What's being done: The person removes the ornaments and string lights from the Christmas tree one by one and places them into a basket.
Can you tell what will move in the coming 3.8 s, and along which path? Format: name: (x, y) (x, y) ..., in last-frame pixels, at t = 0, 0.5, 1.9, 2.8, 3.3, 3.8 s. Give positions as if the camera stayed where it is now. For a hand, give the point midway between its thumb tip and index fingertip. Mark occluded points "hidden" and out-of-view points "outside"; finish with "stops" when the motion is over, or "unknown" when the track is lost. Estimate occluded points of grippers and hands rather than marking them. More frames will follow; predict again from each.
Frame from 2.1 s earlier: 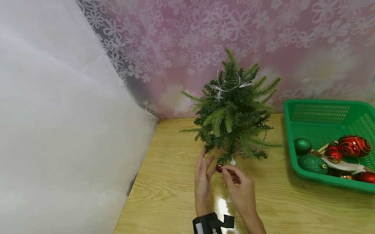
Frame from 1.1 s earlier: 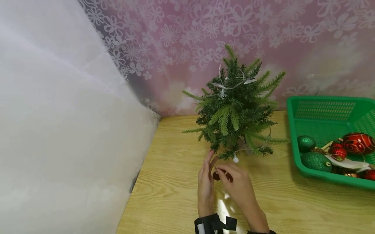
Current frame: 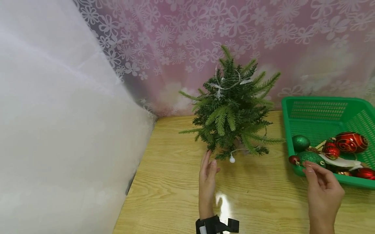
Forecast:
small dark red ball ornament: (294, 160) (299, 165) hidden (302, 168) stops
small artificial Christmas tree: (231, 109) (231, 109) (232, 109) (239, 111) stops
left hand: (215, 155) (215, 156) (224, 162) (263, 171) (262, 169) (244, 159)
right hand: (309, 163) (309, 167) (296, 164) (292, 165) (290, 165) (287, 164)

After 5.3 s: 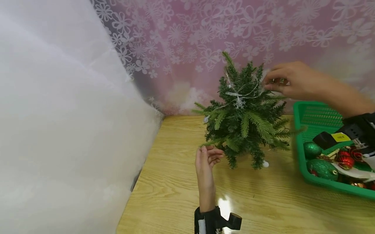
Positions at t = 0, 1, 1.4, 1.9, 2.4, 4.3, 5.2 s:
white string lights: (241, 97) (230, 100) (228, 103) (227, 97) (227, 98) (236, 97) (241, 82)
left hand: (211, 147) (234, 116) (244, 113) (246, 117) (246, 118) (246, 122) (245, 122)
right hand: (268, 89) (251, 89) (246, 93) (251, 68) (245, 62) (272, 46) (245, 51)

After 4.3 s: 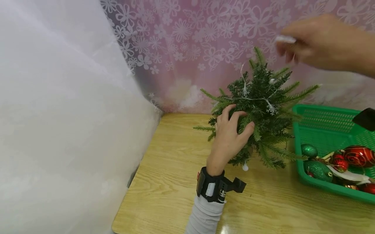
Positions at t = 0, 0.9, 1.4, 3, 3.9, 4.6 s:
white string lights: (258, 90) (263, 75) (258, 64) hidden (269, 100) hidden
left hand: (252, 119) (251, 118) (250, 118) (242, 117) (242, 116) unknown
right hand: (281, 46) (254, 49) (275, 28) unknown

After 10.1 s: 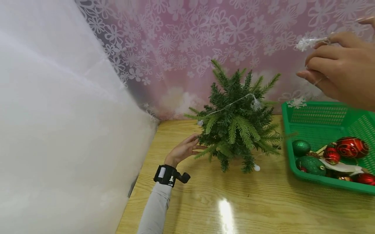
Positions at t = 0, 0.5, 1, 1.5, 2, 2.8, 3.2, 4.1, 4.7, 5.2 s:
small artificial Christmas tree: (237, 119) (237, 120) (237, 120) (237, 120) (236, 120) (239, 123) (240, 121) (246, 117) stops
white string lights: (295, 101) (259, 89) (246, 95) (243, 96) (265, 85) (252, 121) (243, 126) (271, 133) (268, 143) (262, 150)
left hand: (201, 137) (201, 139) (201, 139) (201, 139) (202, 143) (218, 156) (224, 159) (240, 167) (247, 170) (259, 169)
right hand: (311, 72) (274, 56) (243, 73) (242, 84) (276, 57) (255, 104) (251, 135) (286, 123) (288, 131) (288, 137)

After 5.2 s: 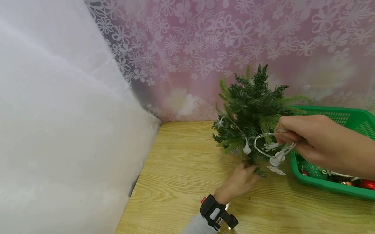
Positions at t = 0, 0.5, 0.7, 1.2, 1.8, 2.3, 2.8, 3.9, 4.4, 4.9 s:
small artificial Christmas tree: (255, 117) (256, 116) (255, 116) (255, 114) (257, 111) (252, 111) (246, 109) stops
white string lights: (268, 150) (273, 149) (272, 149) (272, 152) (278, 148) (295, 144) (303, 142) (257, 142) (267, 160) (271, 163)
left hand: (262, 170) (248, 168) (219, 146) (224, 95) (215, 107) (208, 119) (211, 125) (222, 137) (237, 142) (206, 109)
right hand: (294, 137) (302, 138) (302, 140) (296, 144) (310, 139) (335, 134) (348, 130) (257, 135) (269, 152) (269, 157)

